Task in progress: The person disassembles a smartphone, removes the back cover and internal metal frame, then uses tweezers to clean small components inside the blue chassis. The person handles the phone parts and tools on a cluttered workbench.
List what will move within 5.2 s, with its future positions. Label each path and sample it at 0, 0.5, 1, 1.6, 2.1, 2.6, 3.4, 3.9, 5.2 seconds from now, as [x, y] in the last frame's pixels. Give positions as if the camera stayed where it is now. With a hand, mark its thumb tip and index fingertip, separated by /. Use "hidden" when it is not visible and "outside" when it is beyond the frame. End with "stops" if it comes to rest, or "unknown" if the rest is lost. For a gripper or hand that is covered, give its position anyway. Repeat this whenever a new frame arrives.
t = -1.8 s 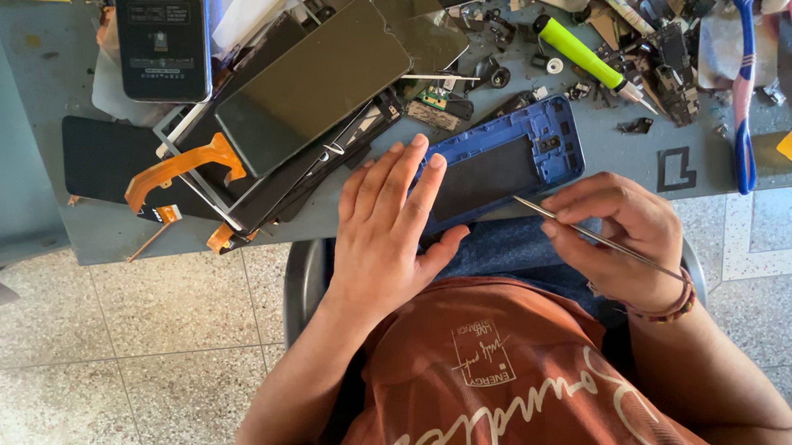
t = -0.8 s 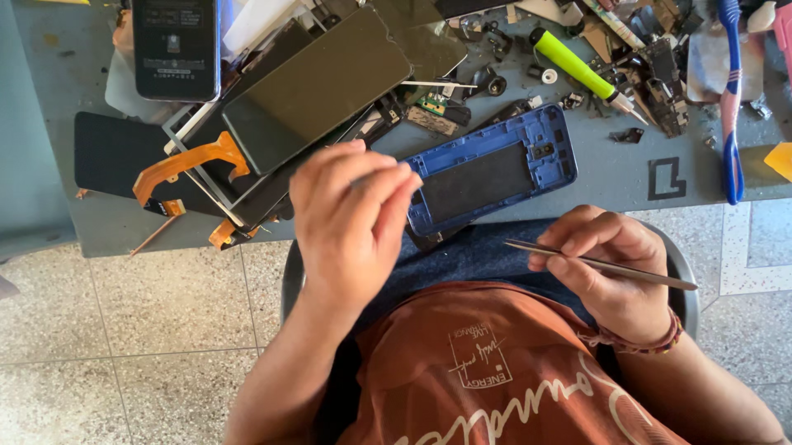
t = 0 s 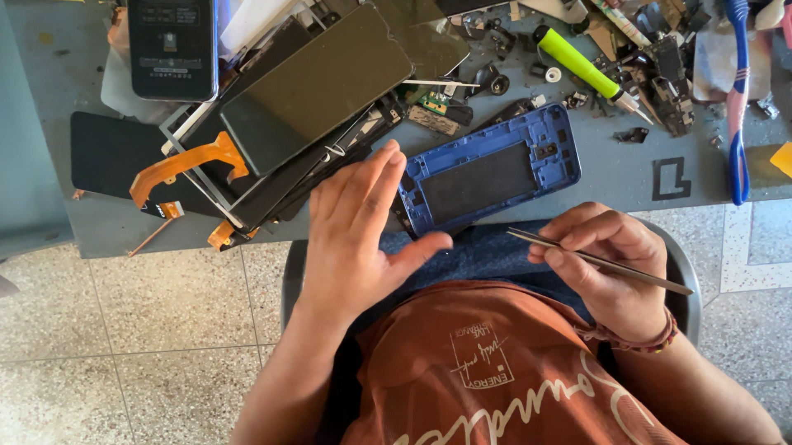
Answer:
metal tweezers: [600, 262] [533, 263] [498, 248] [495, 244] [481, 241] [496, 244] [483, 243] [476, 234] [510, 252]
left hand: [448, 239]/[396, 155] [455, 244]/[395, 150] [456, 241]/[395, 147] [460, 241]/[393, 142] [449, 234]/[394, 142] [461, 232]/[388, 138] stops
right hand: [554, 254]/[568, 248] [490, 247]/[512, 249] [459, 237]/[481, 235] [457, 234]/[479, 233] [448, 228]/[467, 231] [455, 228]/[482, 231] [445, 225]/[471, 231] [439, 217]/[463, 224] [465, 234]/[492, 241]

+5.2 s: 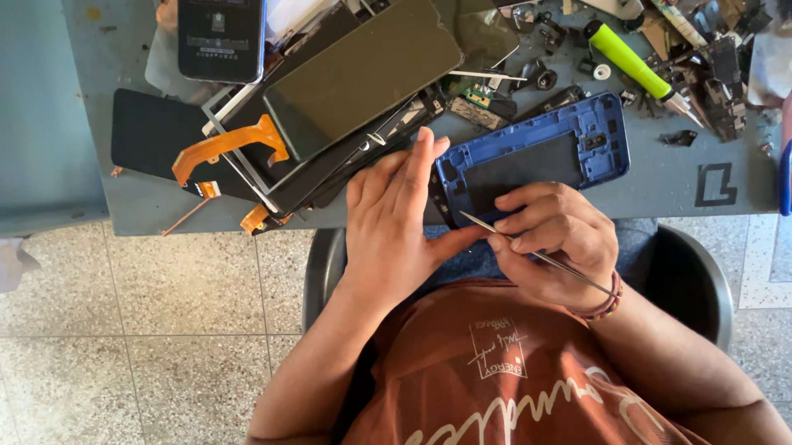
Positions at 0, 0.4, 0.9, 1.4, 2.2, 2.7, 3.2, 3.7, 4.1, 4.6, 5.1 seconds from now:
metal tweezers: [538, 253] [565, 235] [533, 242] [529, 237] [598, 242] [586, 241] [584, 237] [556, 275] [555, 261] [686, 221] [697, 210]
left hand: [487, 228]/[420, 128] [491, 235]/[423, 132] [491, 234]/[428, 136] [494, 234]/[434, 135] [495, 237]/[428, 135] [499, 234]/[434, 134] [501, 237]/[436, 134] [499, 234]/[440, 138] [498, 231]/[438, 137] [489, 231]/[432, 143] [489, 231]/[431, 142]
right hand: [491, 233]/[522, 241] [520, 207]/[553, 220] [492, 222]/[518, 229] [497, 206]/[520, 224] [554, 215]/[586, 228] [532, 239]/[556, 237] [527, 240]/[547, 233] [510, 245]/[537, 261] [512, 235]/[536, 247] [623, 200]/[653, 203] [631, 205]/[658, 206]

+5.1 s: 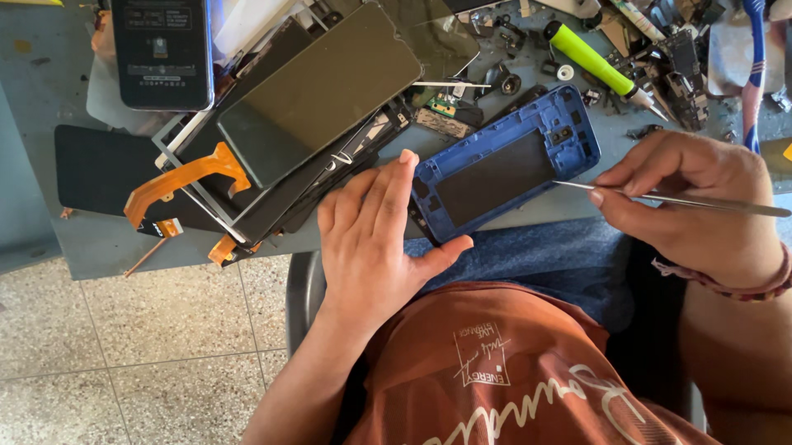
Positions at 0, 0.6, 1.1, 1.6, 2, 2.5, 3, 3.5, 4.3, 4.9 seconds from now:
blue phone back cover: [505, 166] [505, 167] [505, 167] [490, 141] [479, 135] [478, 140] [430, 108] [356, 78] stops
metal tweezers: [669, 198] [656, 205] [616, 214] [668, 249] [534, 241] [622, 244] [652, 247] [666, 255] [552, 253] [526, 256]
black phone inner frame: hidden hidden hidden [491, 192] [490, 194] [499, 181] [499, 181] [499, 181] [493, 173] [496, 172]
left hand: [469, 235]/[402, 152] [463, 239]/[407, 157] [461, 239]/[404, 154] [440, 237]/[336, 148] [422, 246]/[318, 151] [422, 248]/[320, 159] [406, 219]/[287, 167] [363, 166]/[280, 142] [466, 242]/[420, 199] [465, 236]/[427, 198]
right hand: [606, 197]/[632, 196] [589, 194]/[625, 201] [565, 192]/[600, 204] [637, 188]/[632, 192] [499, 230]/[501, 220] [572, 212]/[588, 201] [614, 217]/[610, 198] [672, 255]/[624, 206] [501, 238]/[528, 238] [474, 236]/[497, 240]

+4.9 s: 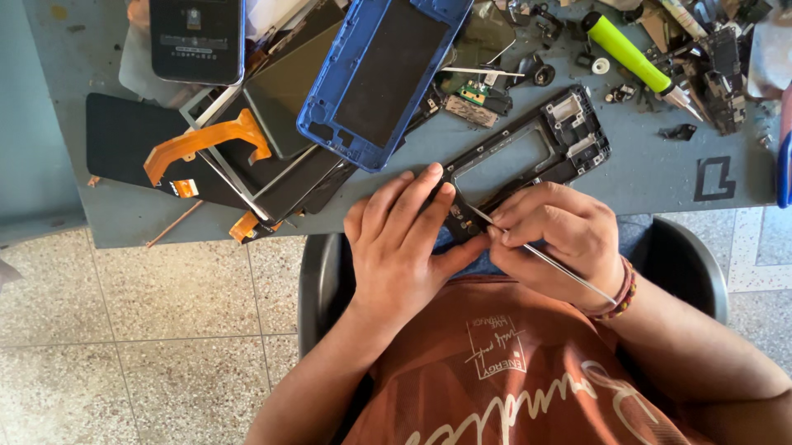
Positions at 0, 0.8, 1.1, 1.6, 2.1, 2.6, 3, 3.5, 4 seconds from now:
metal tweezers: [542, 253] [521, 239] [515, 240] [515, 239] [590, 196] [598, 192] [611, 176] [606, 175] [603, 180]
right hand: [490, 230]/[514, 235] [478, 215]/[498, 220] [476, 211]/[495, 221] [479, 207]/[496, 215] [547, 158]/[574, 170] [560, 157]/[584, 170] [562, 151]/[585, 163] [556, 152]/[579, 165] [554, 155]/[575, 166]

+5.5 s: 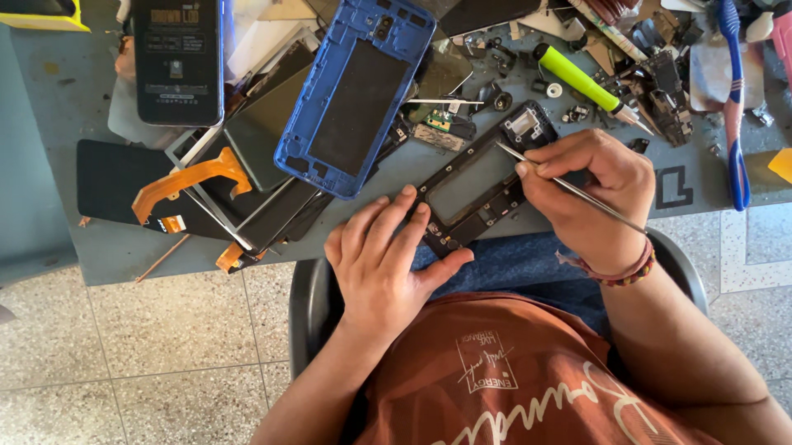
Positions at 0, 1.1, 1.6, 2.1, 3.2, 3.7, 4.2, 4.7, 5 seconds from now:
metal tweezers: [572, 188] [564, 190] [565, 186] [667, 202] [712, 72] [526, 225] [506, 245] stops
right hand: [524, 168]/[546, 172] [520, 169]/[542, 174] [521, 170]/[543, 177] [664, 168]/[642, 166] [706, 72]/[694, 66] [503, 231]/[536, 228] [465, 229]/[492, 236] stops

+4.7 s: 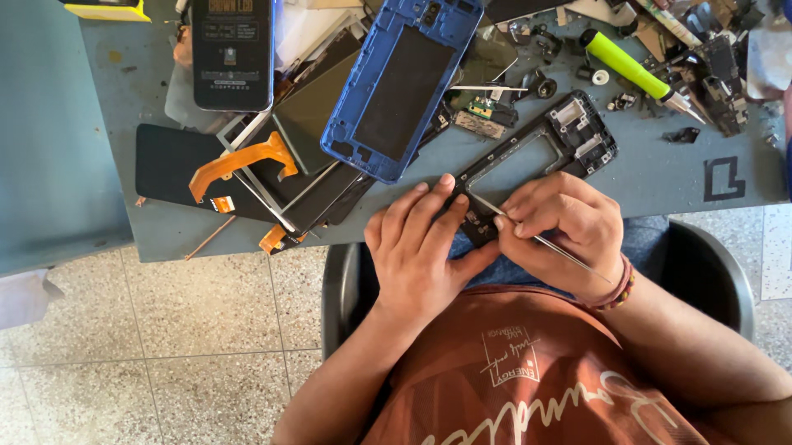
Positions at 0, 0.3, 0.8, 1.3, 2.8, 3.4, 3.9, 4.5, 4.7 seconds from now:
metal tweezers: [541, 239] [537, 237] [530, 240] [529, 242] [520, 239] [531, 242] stops
right hand: [498, 218]/[527, 227] [496, 217]/[524, 228] [491, 215]/[516, 230] [491, 221]/[518, 235] [488, 219]/[509, 230] [494, 218]/[520, 232] [492, 212]/[513, 225] stops

